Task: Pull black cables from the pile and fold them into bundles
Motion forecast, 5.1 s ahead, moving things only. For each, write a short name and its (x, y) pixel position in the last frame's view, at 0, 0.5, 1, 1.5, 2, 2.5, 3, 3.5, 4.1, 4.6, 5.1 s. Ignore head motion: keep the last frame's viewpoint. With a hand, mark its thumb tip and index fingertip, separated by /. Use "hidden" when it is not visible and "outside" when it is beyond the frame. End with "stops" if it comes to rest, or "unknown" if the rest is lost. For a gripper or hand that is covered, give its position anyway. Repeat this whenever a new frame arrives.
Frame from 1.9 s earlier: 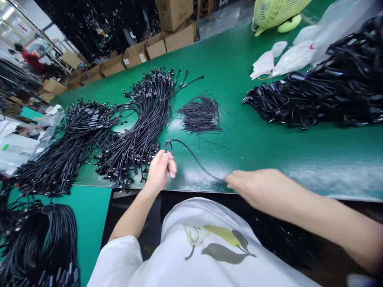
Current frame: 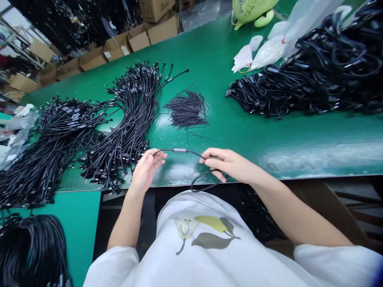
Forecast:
black cable with connectors: (194, 159) (211, 166) (222, 157) (208, 157) (173, 147) (168, 149) (191, 150) (192, 156) (188, 152) (193, 159) (193, 153)
left hand: (153, 153)/(157, 152) (187, 188)/(203, 193) (132, 163)/(135, 170) (182, 173)/(192, 179) (151, 153)/(160, 150) (155, 152)/(160, 152) (188, 158)/(194, 153) (184, 155)/(191, 170) (176, 152)/(182, 170) (184, 155)/(187, 167) (187, 155)/(190, 163)
right hand: (203, 158)/(203, 162) (232, 132)/(231, 136) unknown

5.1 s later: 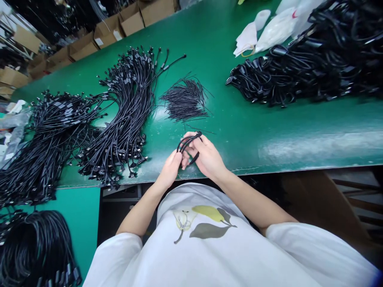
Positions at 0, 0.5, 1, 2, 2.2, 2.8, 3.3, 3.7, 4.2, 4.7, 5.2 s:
black cable with connectors: (189, 148) (195, 156) (189, 166) (178, 151) (183, 148) (185, 158) (186, 153) (181, 155) (183, 160) (181, 159) (179, 149)
thin black twist tie: (203, 131) (203, 131) (203, 131) (212, 130) (195, 149) hidden hidden hidden hidden hidden hidden
left hand: (184, 151)/(187, 159) (195, 165)/(201, 167) (191, 166)/(188, 174) (180, 153)/(181, 159) (184, 152)/(186, 151) (186, 156)/(185, 162) (187, 156)/(187, 160) (178, 158)/(187, 159) (183, 168)/(191, 175) (181, 159)/(189, 154) (183, 154)/(185, 152)
right hand: (193, 135)/(190, 141) (202, 124)/(186, 137) (193, 164)/(193, 164) (214, 132)/(215, 134) (197, 147)/(199, 147) (186, 161)/(185, 160) (186, 159)/(189, 160) (181, 146)/(185, 154) (182, 156)/(186, 163) (182, 159)/(187, 166) (193, 161)/(189, 159)

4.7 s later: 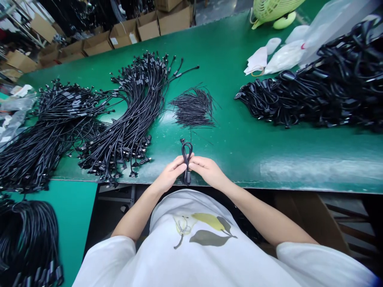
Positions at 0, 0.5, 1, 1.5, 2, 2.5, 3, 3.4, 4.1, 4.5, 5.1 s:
black cable with connectors: (187, 163) (186, 154) (236, 154) (313, 154) stops
black cable with connectors: hidden hidden hidden (111, 127) (134, 126) (166, 166) (150, 137) (184, 155) (180, 152) (189, 169) (194, 173)
left hand: (187, 163)/(194, 159) (189, 159)/(191, 157) (143, 137)/(145, 128) (112, 131)/(116, 131) (89, 171)/(93, 169) (146, 157)/(152, 155) (120, 144)/(130, 143) (184, 162)/(187, 165) (163, 145)/(168, 164) (183, 167)/(181, 180) (202, 184)/(198, 188)
right hand: (188, 164)/(191, 171) (199, 167)/(195, 165) unknown

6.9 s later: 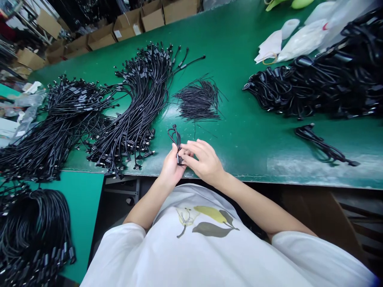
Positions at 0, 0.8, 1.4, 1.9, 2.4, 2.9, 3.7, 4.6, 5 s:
black cable with connectors: (177, 147) (194, 159) (200, 160) (198, 163) (198, 170) (176, 144) (183, 150) (190, 149) (190, 161)
thin black twist tie: hidden hidden hidden hidden hidden (220, 113) (221, 132) (187, 151) hidden
left hand: (175, 141)/(183, 146) (192, 152)/(198, 168) (195, 156)/(207, 166) (201, 160)/(195, 168) (201, 172)/(194, 179) (176, 145)/(177, 153) (186, 149)/(187, 155) (189, 152)/(192, 156) (191, 160)/(191, 166)
right hand: (185, 159)/(179, 156) (199, 142)/(188, 141) (198, 145)/(202, 147) (202, 164)/(192, 156) (203, 172)/(206, 174) (223, 113)/(225, 113) (220, 132)/(220, 134) (195, 158)/(192, 159) (193, 167)/(192, 167)

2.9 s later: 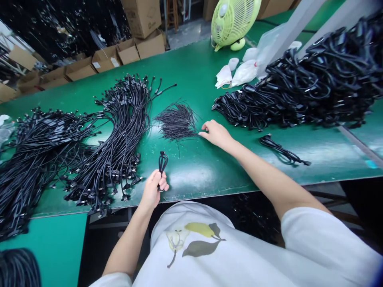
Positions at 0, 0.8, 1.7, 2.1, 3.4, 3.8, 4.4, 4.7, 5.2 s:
black cable with connectors: (162, 169) (169, 175) (176, 172) (178, 185) (174, 177) (171, 170) (167, 168) (176, 166) (178, 182)
thin black twist tie: (197, 133) (201, 150) (173, 174) hidden hidden hidden hidden hidden hidden
left hand: (162, 171)/(165, 178) (172, 175)/(174, 180) (176, 176)/(179, 179) (178, 185)/(179, 190) unknown
right hand: (200, 133)/(202, 132) (201, 150)/(201, 152) (182, 181)/(180, 182) (181, 192)/(181, 190) (176, 179)/(177, 179) (176, 169)/(174, 173) (170, 164)/(175, 170) (178, 164)/(181, 171) (178, 174)/(181, 179)

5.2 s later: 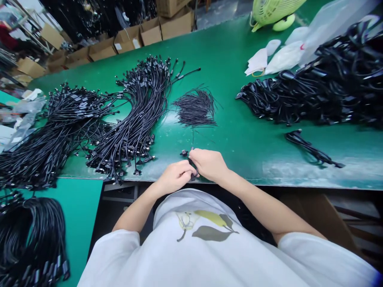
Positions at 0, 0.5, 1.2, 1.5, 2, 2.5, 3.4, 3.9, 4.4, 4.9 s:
black cable with connectors: (191, 163) (188, 160) (186, 153) (197, 155) (192, 161) (199, 154) (223, 159) (304, 137) hidden hidden
left hand: (190, 172)/(197, 178) (193, 161)/(195, 156) (190, 158)/(194, 152) (197, 158)/(200, 161) (198, 154)/(195, 159) (199, 158)/(198, 163) (213, 171)/(216, 173) (190, 167)/(195, 167) (117, 128)/(118, 128) (135, 124)/(136, 123)
right hand: (192, 157)/(194, 162) (190, 159)/(187, 156) (193, 160)/(194, 156) (193, 150)/(192, 140) (194, 150)/(188, 138) (193, 147)/(189, 142) (224, 153)/(218, 154) (302, 138)/(288, 139) unknown

